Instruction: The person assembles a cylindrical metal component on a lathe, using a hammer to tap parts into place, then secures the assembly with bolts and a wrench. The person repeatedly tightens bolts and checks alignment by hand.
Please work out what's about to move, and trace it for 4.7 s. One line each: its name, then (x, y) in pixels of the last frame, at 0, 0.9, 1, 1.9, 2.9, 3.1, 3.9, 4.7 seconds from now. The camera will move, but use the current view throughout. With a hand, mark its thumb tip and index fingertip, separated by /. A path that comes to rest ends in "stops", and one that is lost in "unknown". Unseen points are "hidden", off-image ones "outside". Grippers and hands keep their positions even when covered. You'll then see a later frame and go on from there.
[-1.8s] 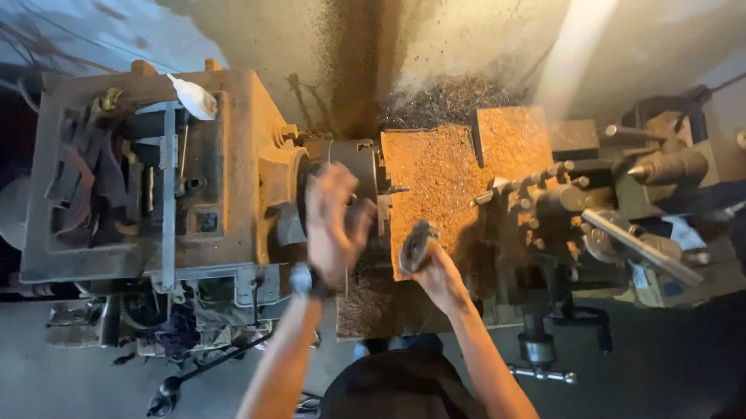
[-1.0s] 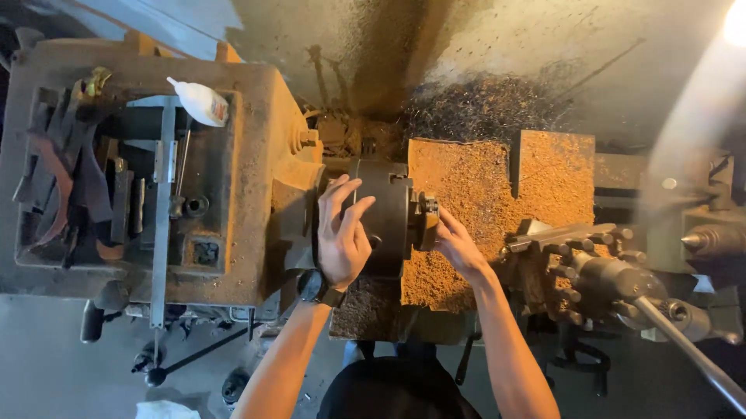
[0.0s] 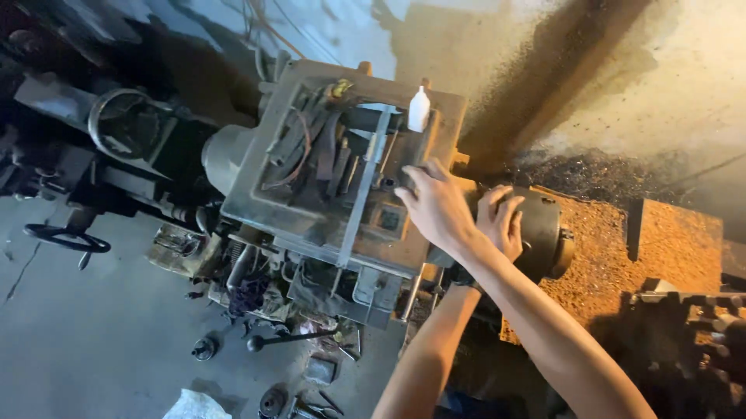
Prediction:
dark cylindrical lathe chuck: (533, 233) (524, 239) (529, 239) (526, 234) (524, 239) stops
small dark metal nut: (389, 184) (545, 282) (541, 276) (548, 254) (551, 255) (550, 255) (545, 255) (552, 257)
left hand: (519, 212)/(519, 198) (506, 213)/(512, 196) (507, 212)/(514, 195) (504, 210)/(510, 196) (502, 211)/(508, 198) (499, 212)/(505, 200) (499, 213)/(505, 202) (509, 220)/(526, 203)
right hand: (400, 191)/(407, 172) (550, 282)/(549, 279) (547, 277)/(545, 272) (548, 260)/(546, 246) (555, 262)/(553, 249) (555, 259)/(554, 247) (544, 251)/(533, 254) (555, 249)/(540, 254)

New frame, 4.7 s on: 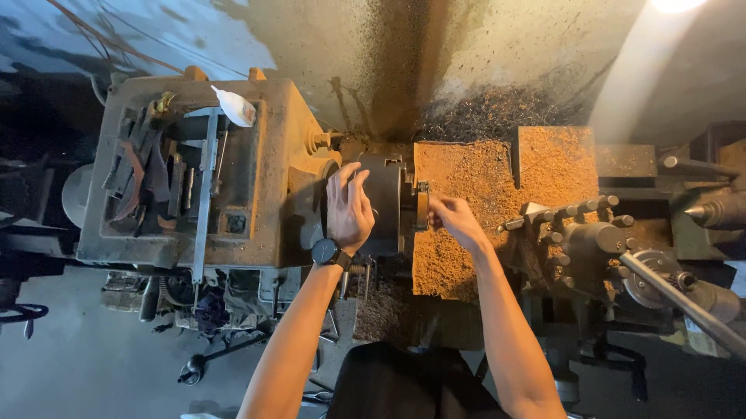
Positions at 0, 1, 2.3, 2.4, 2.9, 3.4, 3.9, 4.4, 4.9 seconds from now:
flat steel wrench: hidden hidden hidden hidden hidden hidden (466, 248) (423, 225) (425, 232)
left hand: (360, 190)/(364, 170) (355, 190)/(364, 173) (411, 281)/(408, 280) (406, 287)/(405, 289) (379, 334)/(374, 334) (411, 270)/(414, 246) (441, 238)/(433, 178) (434, 226)/(426, 185) (433, 228)/(428, 185)
right hand: (431, 201)/(424, 208) (429, 202)/(424, 210) (443, 360)/(445, 353) (443, 356)/(445, 349) (418, 317)/(415, 312) (445, 267)/(443, 273) (460, 256)/(451, 269) (433, 222)/(427, 233) (432, 242)/(424, 251)

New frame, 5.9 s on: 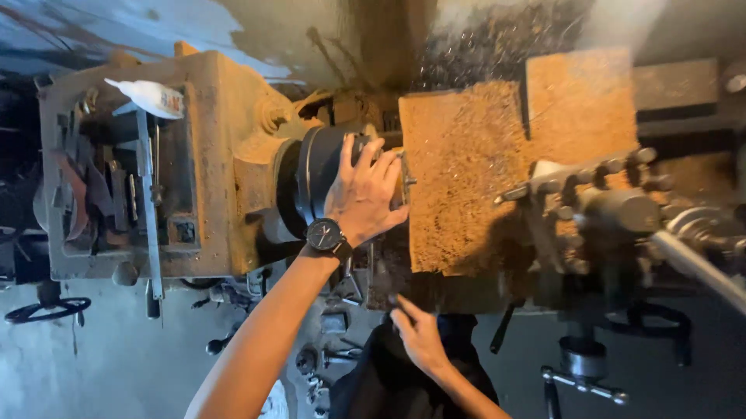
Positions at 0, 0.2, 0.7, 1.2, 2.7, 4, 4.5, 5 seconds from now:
round metal clutch-like disc: (403, 180) (391, 178) (398, 179) (404, 180) (390, 195) stops
dark cylindrical lathe chuck: (342, 177) (334, 179) (335, 183) (331, 188) (335, 204) stops
flat steel wrench: (395, 301) (393, 267) hidden hidden hidden hidden hidden hidden
left hand: (408, 213)/(395, 162) (407, 213)/(390, 163) (406, 209)/(395, 156) (363, 166)/(345, 119) (294, 295)/(274, 291) (273, 299)/(254, 286) (141, 272)/(132, 271) (158, 192)/(140, 190)
right hand: (398, 303)/(397, 289) (388, 286)/(391, 274) (409, 271)/(409, 258) (400, 189)/(412, 151) (393, 308)/(389, 303) (389, 326)/(384, 320) (386, 321)/(381, 316) (396, 306)/(391, 301)

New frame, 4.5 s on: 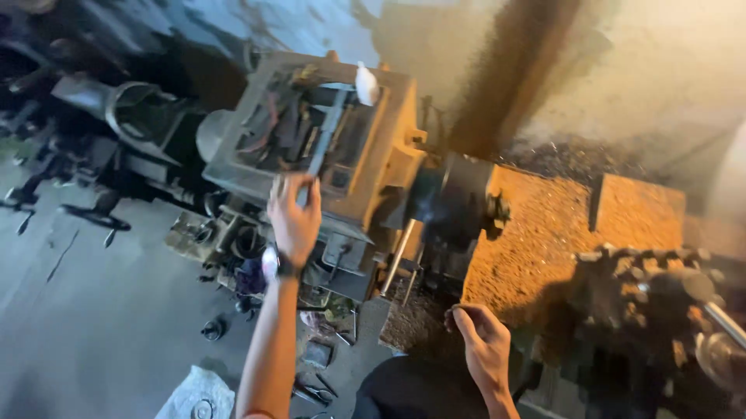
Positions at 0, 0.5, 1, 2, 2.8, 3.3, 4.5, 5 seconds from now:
tiny dark screw: hidden hidden hidden hidden hidden (348, 178) (424, 269) hidden
left hand: (314, 185)/(310, 182) (331, 143)/(319, 137) (352, 194)/(356, 178) (334, 174)/(338, 168) (333, 172)/(335, 167) (345, 177)/(346, 174) (415, 269)/(423, 273) (384, 288)/(390, 283)
right hand: (458, 314)/(452, 311) (464, 310)/(458, 306) (417, 273)/(419, 250) (421, 298)/(422, 288) (421, 300)/(421, 292) (424, 299)/(423, 293) (428, 280)/(432, 263) (368, 192)/(368, 185)

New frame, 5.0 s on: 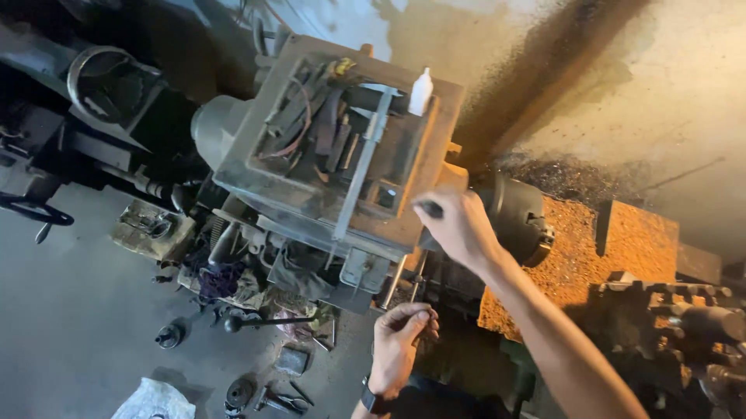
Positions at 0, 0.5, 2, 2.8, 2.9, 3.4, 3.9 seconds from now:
socket wrench with thin steel handle: (384, 157) (404, 191) (564, 349) (584, 370) (582, 373) (714, 379) outside
tiny dark screw: hidden hidden (511, 330) (533, 348) (538, 343) (521, 314) (542, 311)
left hand: (425, 316)/(430, 310) (389, 318)/(391, 315) (501, 331)/(504, 333) (528, 348)/(529, 343) (532, 348)/(534, 341) (518, 321)/(516, 314) (537, 310)/(537, 305)
right hand: (420, 212)/(418, 204) (399, 197)/(403, 193) (520, 336)/(518, 335) (535, 354)/(536, 351) (536, 356)/(539, 351) (654, 358)/(649, 351) outside

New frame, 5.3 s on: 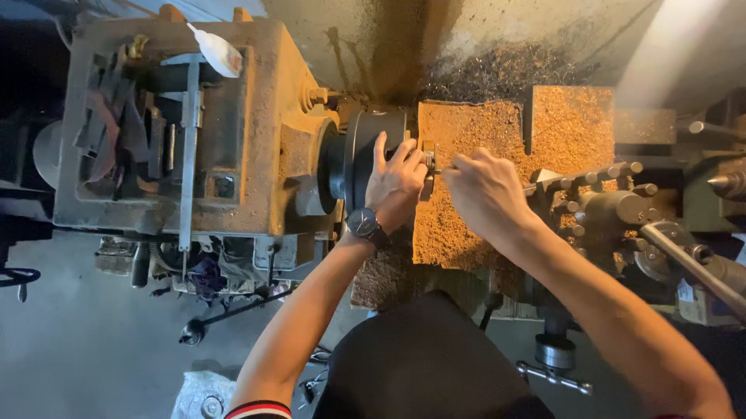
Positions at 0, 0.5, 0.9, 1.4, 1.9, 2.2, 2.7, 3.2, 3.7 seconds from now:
socket wrench with thin steel handle: (441, 170) (438, 162) (436, 156) (435, 156) (434, 157) (433, 155) (440, 152) (438, 159) (440, 161)
right hand: (456, 176)/(454, 178) (439, 155)/(441, 156) (451, 138)/(457, 141) (418, 136)/(421, 148) (457, 102)/(457, 143) (444, 84)/(449, 126) (466, 71)/(469, 115) (470, 103)/(468, 145) (474, 111)/(470, 151)

